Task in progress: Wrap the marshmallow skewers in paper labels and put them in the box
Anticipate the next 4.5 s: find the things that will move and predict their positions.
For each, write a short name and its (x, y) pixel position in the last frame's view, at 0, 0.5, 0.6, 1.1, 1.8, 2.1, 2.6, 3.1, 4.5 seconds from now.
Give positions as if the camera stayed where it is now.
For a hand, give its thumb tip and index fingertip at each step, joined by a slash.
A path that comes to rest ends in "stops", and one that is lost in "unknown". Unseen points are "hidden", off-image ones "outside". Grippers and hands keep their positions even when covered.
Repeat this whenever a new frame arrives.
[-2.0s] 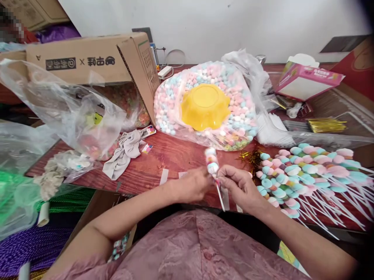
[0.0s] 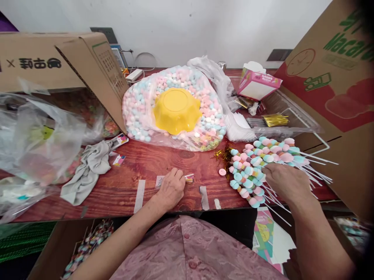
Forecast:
pastel marshmallow skewer: hidden (238, 166) (224, 173) (210, 182) (212, 190) (220, 189) (211, 192) (201, 192) (186, 191)
clear printed label wrapper: (176, 180) (180, 183) (180, 181) (180, 180) (183, 183) (184, 182) (183, 184) (184, 188) (178, 193)
left hand: (180, 181)/(183, 184) (180, 183)/(181, 186) (182, 181)/(181, 185) (182, 183)/(183, 183) (181, 184)/(185, 185) (181, 184)/(184, 186) (180, 185)/(184, 188) (178, 187)/(185, 189) (191, 211)/(184, 193)
right hand: (267, 168)/(269, 177) (256, 186)/(249, 180) (248, 187)/(242, 182) (233, 191)/(228, 188) (235, 202)/(232, 199) (241, 204)/(237, 200) (233, 204)/(230, 203) (226, 199)/(222, 198) (214, 193)/(204, 191)

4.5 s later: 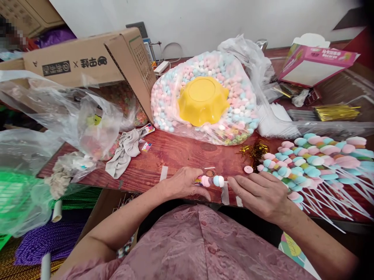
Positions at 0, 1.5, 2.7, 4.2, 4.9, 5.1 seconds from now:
pastel marshmallow skewer: (207, 181) (201, 176) (203, 181) (201, 183) (186, 201) (196, 186)
clear printed label wrapper: (200, 181) (193, 176) (193, 183) (199, 184) (182, 202) (193, 189)
left hand: (211, 201)/(204, 184) (190, 196)/(193, 175) (199, 200)/(190, 191) (214, 202)/(200, 191) (220, 212)/(212, 199) (215, 188)/(214, 187)
right hand: (238, 188)/(227, 184) (233, 181)/(224, 178) (232, 180)/(224, 178) (224, 180)/(221, 185) (209, 186)/(209, 189) (224, 170)/(220, 177)

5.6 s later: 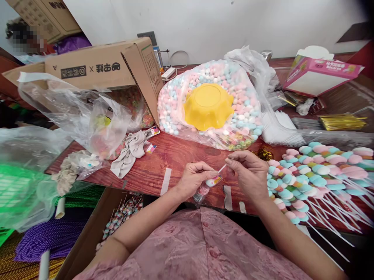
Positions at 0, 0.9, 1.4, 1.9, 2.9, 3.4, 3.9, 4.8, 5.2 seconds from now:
pastel marshmallow skewer: (205, 187) (210, 179) (209, 190) (198, 192) (193, 206) (199, 186) (187, 189) (194, 189) (190, 186)
clear printed label wrapper: (203, 190) (210, 181) (209, 193) (196, 195) (190, 207) (187, 199) (184, 192) (193, 192) (188, 190)
gold twist tie: hidden hidden hidden hidden hidden hidden (249, 159) (223, 162) (221, 169)
left hand: (219, 172)/(215, 176) (209, 169)/(216, 171) (211, 173)/(213, 180) (214, 178)/(209, 185) (216, 205)/(209, 211) (205, 185)/(200, 196) (199, 179)/(196, 188) (203, 175)/(204, 182) (198, 172)/(199, 179)
right hand: (224, 161)/(227, 160) (214, 170)/(212, 168) (211, 169)/(212, 172) (216, 175)/(209, 172) (220, 202)/(216, 207) (250, 155)/(248, 156) (252, 162)/(249, 162) (227, 163)/(223, 164) (217, 169)/(216, 173)

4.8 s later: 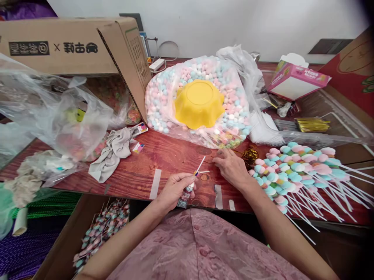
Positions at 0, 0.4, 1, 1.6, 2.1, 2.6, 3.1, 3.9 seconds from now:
pastel marshmallow skewer: (187, 191) (182, 188) (187, 188) (186, 194) (194, 201) (196, 199) (198, 188) (198, 188)
clear printed label wrapper: (185, 195) (181, 193) (185, 193) (185, 198) (192, 204) (193, 203) (195, 192) (197, 191)
gold twist tie: (214, 161) (214, 170) (212, 161) (200, 176) (207, 186) (208, 187) (209, 177) (200, 179)
left hand: (196, 177)/(197, 184) (191, 174)/(191, 180) (193, 173)/(194, 179) (196, 177)/(199, 184) (207, 186)/(204, 194) (208, 187)/(205, 196) (206, 177)/(207, 183) (205, 181)/(203, 193)
right hand: (218, 162)/(214, 163) (210, 170)/(209, 174) (213, 163)/(212, 165) (208, 184)/(200, 186) (213, 195)/(205, 200) (211, 198)/(212, 197) (219, 184)/(215, 186) (209, 184)/(226, 170)

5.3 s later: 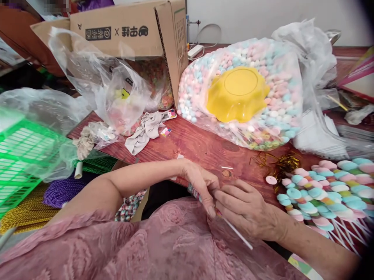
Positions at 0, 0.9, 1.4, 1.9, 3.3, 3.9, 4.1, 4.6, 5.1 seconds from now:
pastel marshmallow skewer: (205, 200) (238, 149) (179, 186) hidden hidden hidden hidden hidden hidden
clear printed label wrapper: (196, 193) (241, 145) (181, 186) hidden hidden hidden hidden hidden hidden
clear printed label wrapper: hidden hidden hidden hidden (219, 181) (210, 169) (207, 168) (210, 166) (212, 168)
pastel marshmallow skewer: hidden hidden hidden hidden hidden hidden hidden (240, 177) (284, 176)
left hand: (213, 217)/(210, 209) (229, 176)/(238, 164) (162, 187)/(172, 189) (155, 173)/(160, 174) (235, 176)/(223, 183) (207, 169)/(208, 173) (212, 167)/(208, 171) (211, 170)/(212, 170) (213, 170)/(213, 170)
right hand: (223, 211)/(216, 215) (232, 170)/(226, 170) (169, 179)/(170, 191) (235, 189)/(231, 190) (234, 184)/(229, 186) (369, 225)/(362, 225) outside/(363, 227) (276, 196)/(262, 188) (306, 204)/(303, 195)

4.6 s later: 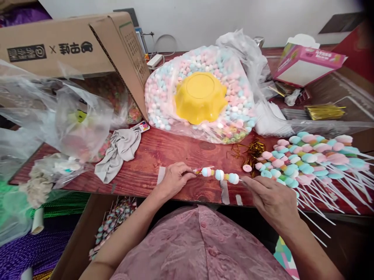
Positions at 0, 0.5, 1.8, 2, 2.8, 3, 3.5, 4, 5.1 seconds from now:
clear printed label wrapper: (192, 172) (194, 173) (192, 176) (192, 176) (191, 177) (184, 178) (181, 177) (188, 181) (193, 189)
pastel marshmallow skewer: (220, 175) (254, 163) (220, 177) (220, 179) (212, 184) (209, 183) (205, 181) (207, 185) (206, 189)
left hand: (194, 175)/(194, 175) (195, 175)/(195, 174) (196, 178)/(195, 179) (197, 179)/(195, 181) (203, 189)/(199, 180) (205, 187)/(199, 181) (194, 188)/(195, 166) (194, 184)/(189, 184) (213, 210)/(195, 194)
right hand: (251, 184)/(240, 179) (274, 184)/(271, 176) (253, 188)/(243, 181) (251, 188)/(241, 182) (241, 190)/(233, 188) (237, 192)/(229, 187) (235, 187)/(225, 184) (237, 191)/(229, 188) (238, 192)/(227, 189)

